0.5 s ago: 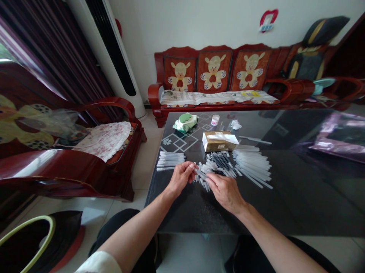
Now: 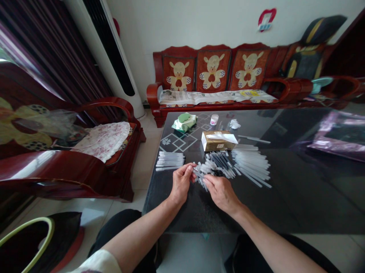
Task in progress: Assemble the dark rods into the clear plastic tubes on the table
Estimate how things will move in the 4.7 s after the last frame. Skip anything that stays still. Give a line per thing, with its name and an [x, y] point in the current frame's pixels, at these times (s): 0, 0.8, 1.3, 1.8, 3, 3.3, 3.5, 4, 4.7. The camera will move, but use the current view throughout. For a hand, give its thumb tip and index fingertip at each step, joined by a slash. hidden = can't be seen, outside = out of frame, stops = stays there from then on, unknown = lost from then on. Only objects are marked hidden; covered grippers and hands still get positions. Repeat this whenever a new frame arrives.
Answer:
clear pen with dark rod inside: [200, 174] [204, 187] [170, 170] [171, 169] [168, 170] stops
clear plastic tube: hidden hidden hidden hidden [245, 174] [218, 178] [208, 186] [194, 177] [193, 176]
left hand: [193, 166]/[196, 166] [201, 188]/[206, 189] [166, 171]/[167, 171] [168, 171]/[171, 169] [200, 182]/[203, 181] [206, 179]/[207, 177] [204, 174]/[204, 179] [192, 164]/[193, 171] [192, 164]/[193, 171]
right hand: [204, 179]/[203, 186] [206, 186]/[208, 196] [212, 183]/[214, 192] [219, 177]/[219, 183] [254, 182]/[255, 184] [224, 188]/[225, 189] [211, 192]/[212, 193] [227, 180]/[225, 182] [223, 182]/[222, 183]

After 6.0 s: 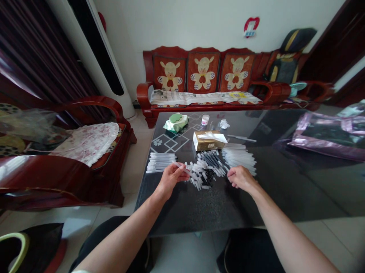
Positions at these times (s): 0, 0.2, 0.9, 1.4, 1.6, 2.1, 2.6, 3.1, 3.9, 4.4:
clear plastic tube: [184, 169] [184, 168] [184, 169] [183, 168] [178, 163] [173, 160] [171, 160] [171, 161] [187, 172] [181, 168]
dark ink rod: hidden hidden [216, 164] [215, 163] [212, 165] [203, 168] [202, 169] [200, 170] [194, 177] [182, 169]
left hand: [186, 166]/[185, 168] [186, 167]/[186, 169] [187, 168]/[187, 169] [185, 167]/[186, 168] [179, 163]/[180, 163] [169, 158]/[170, 156] [172, 158]/[173, 158] [174, 159]/[174, 159] [186, 167]/[189, 170] [181, 165]/[182, 165]
right hand: [230, 179]/[227, 178] [226, 179]/[224, 178] [223, 173]/[223, 174] [221, 169]/[221, 172] [220, 169]/[220, 173] [216, 175]/[218, 179] [216, 175]/[217, 179] [216, 176]/[217, 181] [203, 182]/[205, 185] [231, 174]/[233, 177]

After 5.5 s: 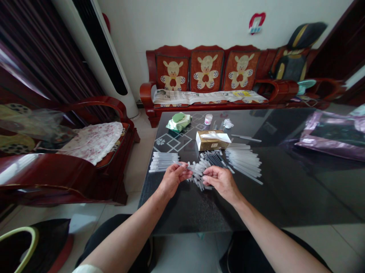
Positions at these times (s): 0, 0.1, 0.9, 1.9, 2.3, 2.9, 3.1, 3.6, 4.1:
clear plastic tube: [189, 170] [189, 170] [191, 170] [192, 170] [192, 170] [193, 171] [194, 171] [201, 164] [212, 160]
dark ink rod: [190, 171] [190, 171] [192, 171] [193, 171] [193, 171] [194, 171] [194, 171] [201, 164] [212, 160]
left hand: [187, 165]/[187, 166] [187, 165]/[187, 166] [186, 165]/[187, 165] [187, 165]/[187, 165] [186, 165]/[187, 165] [188, 166]/[188, 166] [188, 165]/[188, 166] [191, 169]/[190, 162] [195, 182]/[199, 185]
right hand: [203, 177]/[204, 176] [203, 177]/[204, 176] [206, 169]/[204, 174] [204, 172]/[204, 176] [205, 170]/[204, 177] [204, 173]/[204, 178] [205, 171]/[203, 178] [208, 171]/[207, 176] [217, 166]/[215, 170]

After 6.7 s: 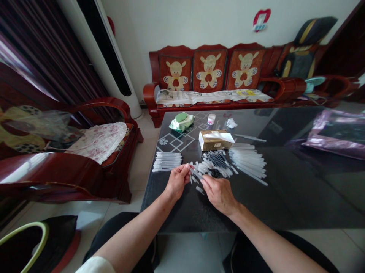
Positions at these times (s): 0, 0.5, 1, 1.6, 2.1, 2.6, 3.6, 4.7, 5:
clear plastic tube: [197, 174] [198, 176] [204, 183] [168, 171] [170, 170] [165, 172] stops
dark ink rod: [197, 174] [198, 176] [204, 183] [168, 171] [170, 170] hidden hidden hidden hidden
left hand: [190, 165]/[194, 170] [192, 167]/[195, 171] [201, 185]/[208, 182] [163, 172]/[166, 172] [165, 172]/[168, 172] [187, 179]/[189, 179] [202, 189]/[206, 190] [203, 187]/[203, 189] [202, 187]/[204, 187]
right hand: [203, 181]/[203, 187] [204, 179]/[200, 189] [203, 183]/[205, 192] [212, 174]/[211, 182] [215, 175]/[214, 183] [215, 181]/[213, 184] unknown

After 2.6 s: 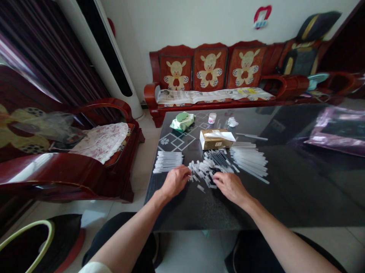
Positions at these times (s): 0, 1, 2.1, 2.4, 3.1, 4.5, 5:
dark ink rod: hidden hidden [230, 160] [230, 161] [214, 172] [192, 168] [193, 170]
left hand: [188, 177]/[190, 177] [204, 187]/[207, 188] [204, 186]/[204, 187] [204, 185]/[205, 186] [206, 177]/[206, 176] [199, 168]/[199, 174] [198, 168]/[198, 173]

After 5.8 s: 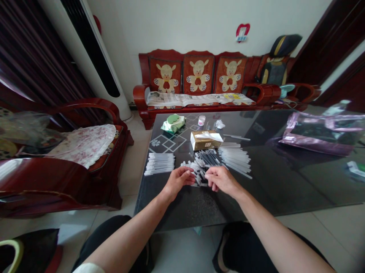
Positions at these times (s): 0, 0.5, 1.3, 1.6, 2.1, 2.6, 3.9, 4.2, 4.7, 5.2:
dark ink rod: [192, 174] [192, 174] [199, 167] [196, 169] [193, 173] [188, 167] [206, 177] [207, 179] [205, 182] [199, 179]
clear plastic tube: [240, 172] [240, 172] [240, 172] [240, 172] [240, 172] [231, 167] [230, 164] [232, 159] [217, 169] [206, 174]
left hand: [193, 171]/[193, 172] [195, 177]/[195, 176] [200, 180]/[198, 178] [198, 179]/[196, 180] [192, 176]/[193, 174] [192, 169]/[192, 174] [205, 189]/[206, 191] [204, 192]/[206, 193] [204, 190]/[205, 190] [199, 178]/[201, 178]
right hand: [206, 176]/[207, 180] [213, 180]/[212, 181] [203, 181]/[203, 181] [201, 182]/[201, 183] [206, 182]/[203, 185] [229, 168]/[229, 170] [228, 168]/[228, 169] [231, 161]/[230, 162] [218, 168]/[218, 169] [205, 176]/[204, 177]

